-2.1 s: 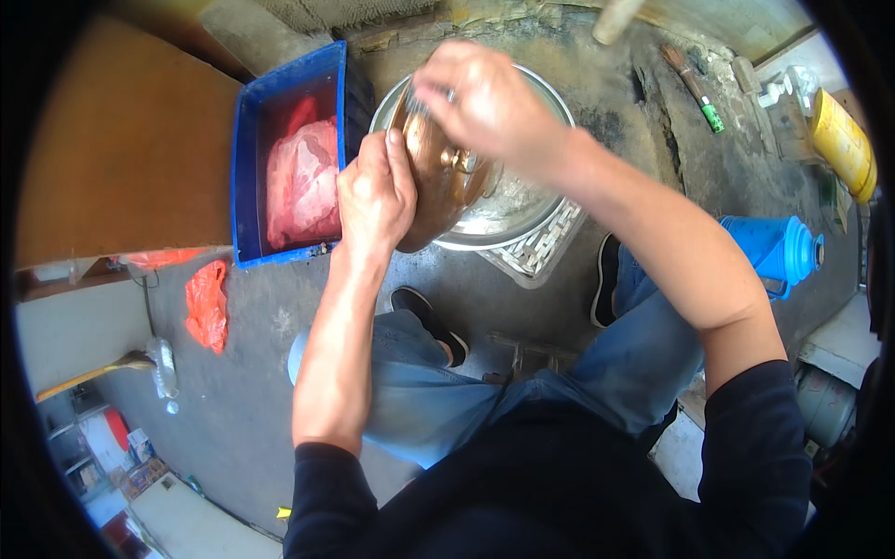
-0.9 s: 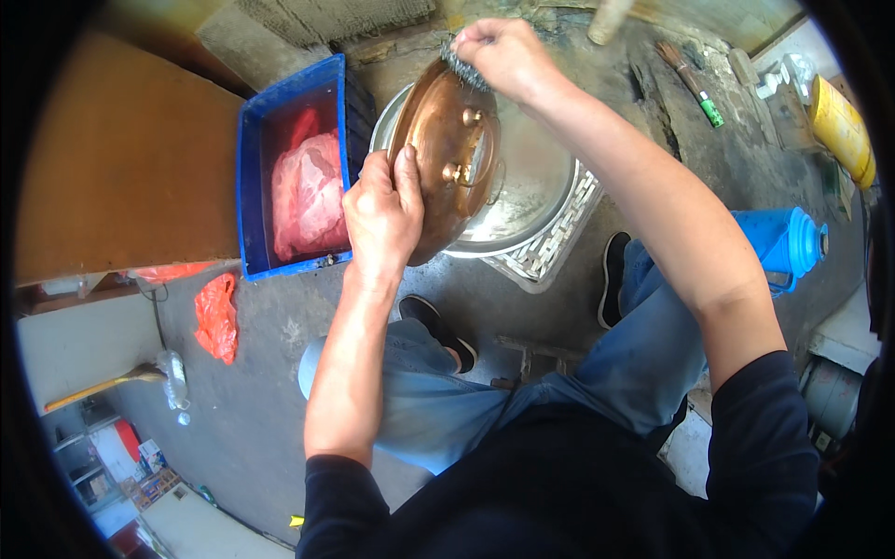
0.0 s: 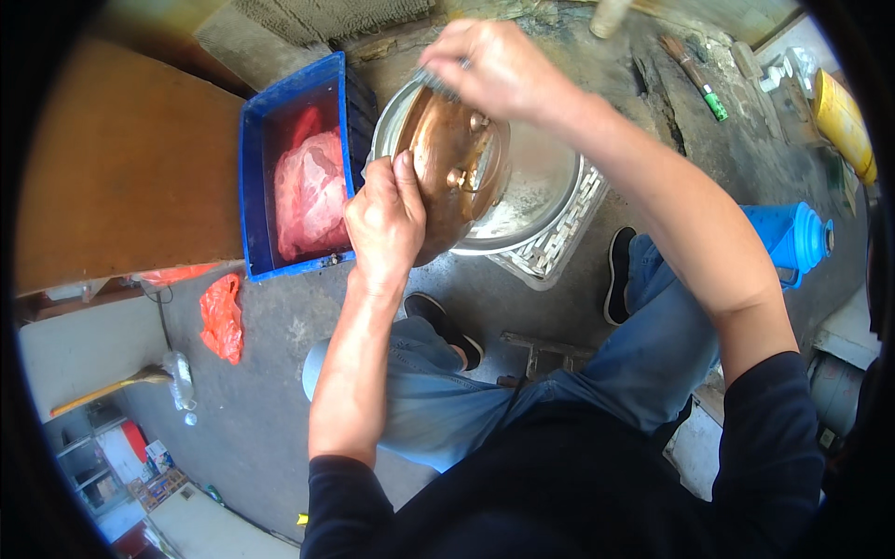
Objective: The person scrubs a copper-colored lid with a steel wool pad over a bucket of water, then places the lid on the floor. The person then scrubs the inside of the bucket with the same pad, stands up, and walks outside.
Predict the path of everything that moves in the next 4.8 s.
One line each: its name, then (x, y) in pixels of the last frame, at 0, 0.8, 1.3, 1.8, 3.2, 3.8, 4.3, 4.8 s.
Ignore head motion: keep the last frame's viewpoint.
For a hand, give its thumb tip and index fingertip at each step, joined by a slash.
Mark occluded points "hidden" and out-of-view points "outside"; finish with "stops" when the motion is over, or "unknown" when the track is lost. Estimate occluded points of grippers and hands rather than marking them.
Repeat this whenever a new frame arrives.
copper lid with handles: (450, 168) (444, 179) (441, 164) (413, 169) (417, 174) (414, 179) (414, 158) (420, 153)
steel wool pad: (439, 80) (417, 102) (445, 68) (476, 47) (378, 84) (371, 102) (412, 59) (410, 58)
left hand: (408, 159)/(401, 177) (398, 162)/(391, 178) (388, 161)/(383, 170) (359, 129)/(355, 138) (400, 138)/(365, 128) (404, 135)/(365, 132) (408, 143)/(364, 152) (411, 145)/(367, 156)
right hand: (435, 68)/(430, 63) (435, 90)/(409, 80) (448, 57)/(433, 49) (469, 55)/(454, 44) (375, 90)/(382, 77) (373, 88)/(379, 82) (409, 58)/(409, 52) (402, 60)/(394, 62)

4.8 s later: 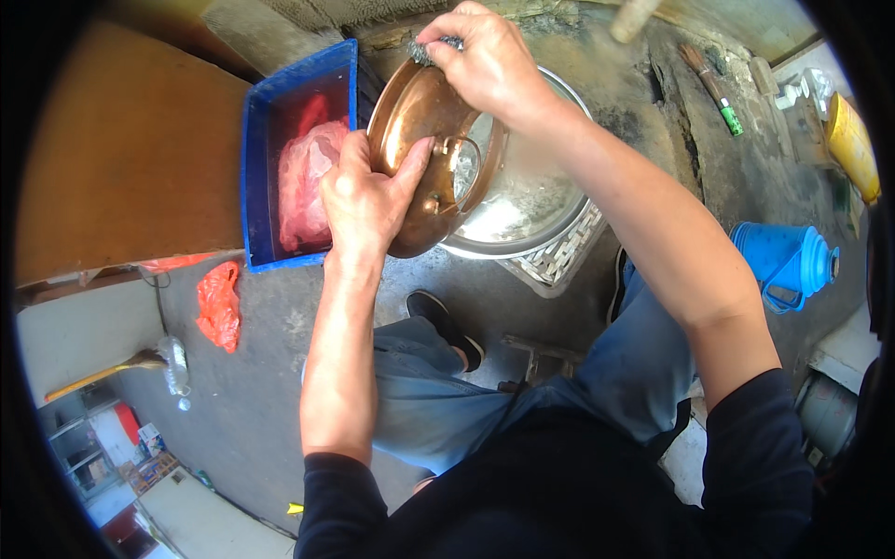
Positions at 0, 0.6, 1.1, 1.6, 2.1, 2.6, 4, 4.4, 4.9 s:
copper lid with handles: (436, 154) (436, 154) (447, 160) (449, 156) (460, 153) (451, 170) (426, 169) stops
steel wool pad: (431, 52) (451, 46) (432, 63) (480, 62) (484, 55) (465, 65) (415, 94) (410, 112) (418, 97)
left hand: (427, 144)/(379, 154) (429, 158)/(381, 166) (438, 169)/(395, 180) (426, 161)/(419, 166) (423, 123)/(424, 140) (408, 137)/(405, 119) (368, 136)/(359, 120) stops
right hand: (422, 53)/(413, 54) (445, 39)/(426, 37) (441, 61)/(417, 63) (469, 56)/(452, 43) (486, 51)/(479, 42) (468, 64)/(462, 56) (427, 114)/(409, 108) (433, 126)/(409, 118) (433, 120)/(404, 112)

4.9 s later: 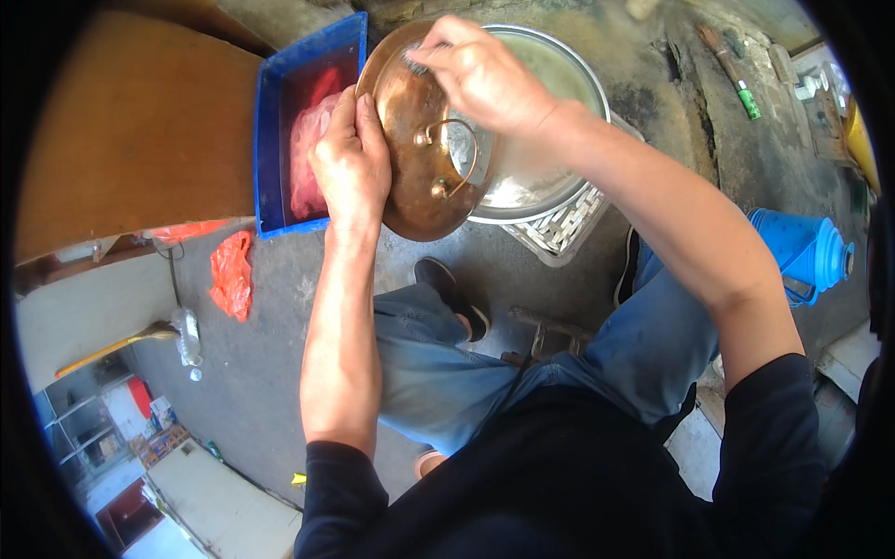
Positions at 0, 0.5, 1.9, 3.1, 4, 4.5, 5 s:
copper lid with handles: (425, 131) (431, 129) (426, 133) (423, 136) (427, 134) (435, 148) (437, 142)
steel wool pad: (417, 60) (427, 52) (447, 82) (406, 95) (399, 75) (398, 89) (395, 56)
left hand: (364, 100)/(357, 86) (366, 98)/(360, 85) (358, 98)/(353, 88) (359, 102)/(362, 98) (371, 99)/(369, 90) (380, 104)/(383, 95) (388, 97)/(388, 95)
right hand: (432, 82)/(403, 74) (431, 78)/(405, 69) (445, 79)/(443, 73) (411, 70)/(412, 67) (408, 68)/(410, 70) (399, 61)/(403, 58) (395, 51)/(391, 47)

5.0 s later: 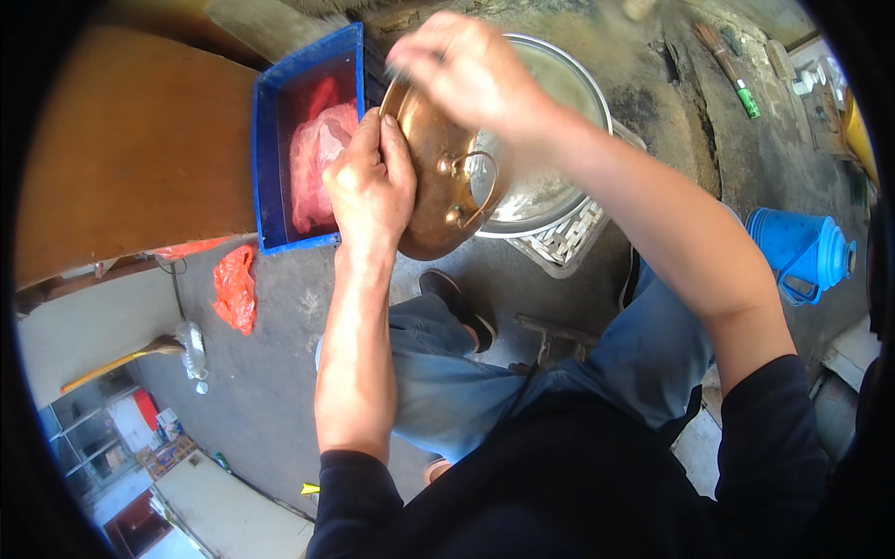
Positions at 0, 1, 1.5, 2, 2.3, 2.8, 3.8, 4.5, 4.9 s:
copper lid with handles: (442, 159) (465, 136) (455, 149) (455, 151) (474, 130) (486, 135) (482, 176) (481, 175) (482, 169)
steel wool pad: (396, 70) (473, 43) (425, 65) (427, 63) (482, 44) (483, 38) hidden (486, 62) (484, 84)
left hand: (390, 113)/(390, 111) (416, 117)/(412, 137) (408, 120)/(406, 138) (409, 124)/(407, 145) (439, 113)/(436, 122) (454, 108)/(443, 116) (432, 79)/(445, 104) (463, 101)/(440, 105) (446, 96)/(436, 101)
right hand: (396, 65)/(391, 60) (445, 36)/(439, 36) (423, 51)/(420, 57) (440, 45)/(430, 41) (477, 39)/(471, 32) (482, 37)/(475, 33) (461, 99)/(441, 91) (480, 61)/(472, 50) (515, 91)/(453, 61)

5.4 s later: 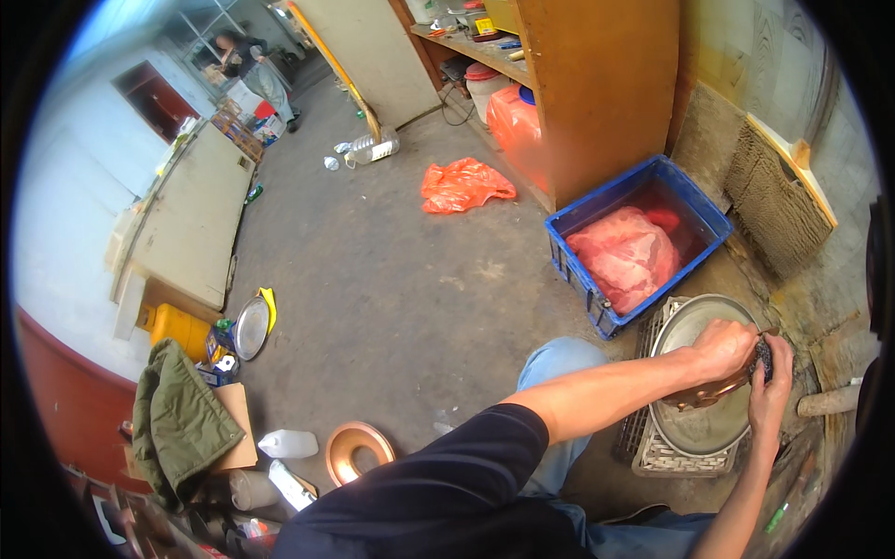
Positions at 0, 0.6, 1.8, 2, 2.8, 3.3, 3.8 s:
copper lid with handles: (713, 383) (707, 390) (722, 368) stops
steel wool pad: (761, 359) (749, 371) (759, 339) (757, 335) (756, 345) (757, 345) hidden
left hand: (750, 343)/(740, 344) (743, 351)/(736, 346) (733, 325)/(721, 328) stops
right hand: (766, 364)/(771, 339) (752, 396)/(761, 347) (746, 350)/(753, 330) (755, 348)/(757, 330) (751, 359)/(758, 338) (755, 359)/(759, 338) (731, 362)/(737, 344)

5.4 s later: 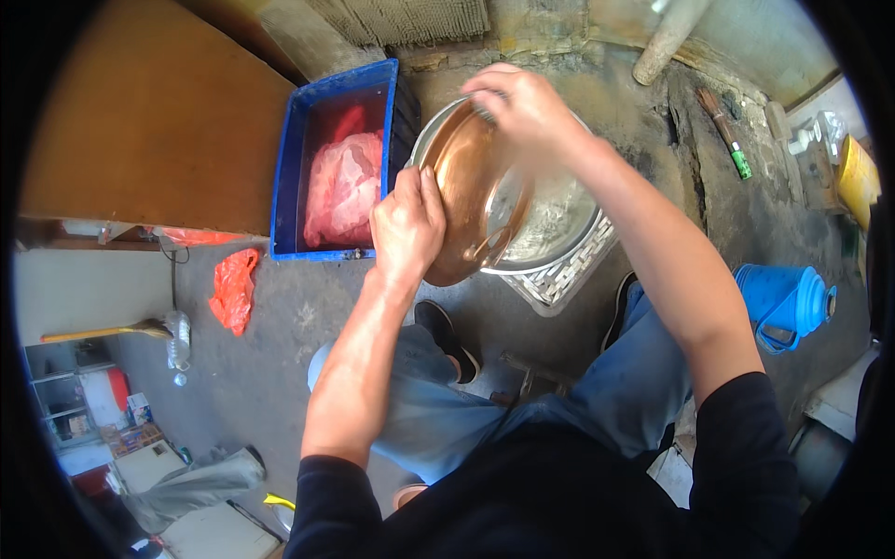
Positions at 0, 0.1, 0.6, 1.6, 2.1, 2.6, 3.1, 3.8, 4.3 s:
copper lid with handles: (473, 193) (475, 190) (485, 195) (493, 189) (492, 195) (485, 184) (483, 182) (476, 193) (475, 190)
steel wool pad: (482, 105) (494, 101) (493, 104) (489, 112) (482, 127) (495, 89) (499, 88) (446, 141) (468, 153)
left hand: (430, 172)/(425, 180) (429, 172)/(425, 180) (446, 165)/(439, 175) (493, 172)/(455, 171) (491, 180)/(455, 179) (479, 183)/(447, 173) (478, 184)/(442, 178) (474, 177)/(440, 172) (445, 155)/(434, 175)
right hand: (472, 102)/(465, 97) (484, 95)/(478, 88) (471, 118)/(463, 108) (479, 111)/(468, 107) (478, 123)/(465, 123) (486, 92)/(476, 55) (488, 87)/(483, 74) (444, 143)/(444, 129) (455, 153)/(457, 137)

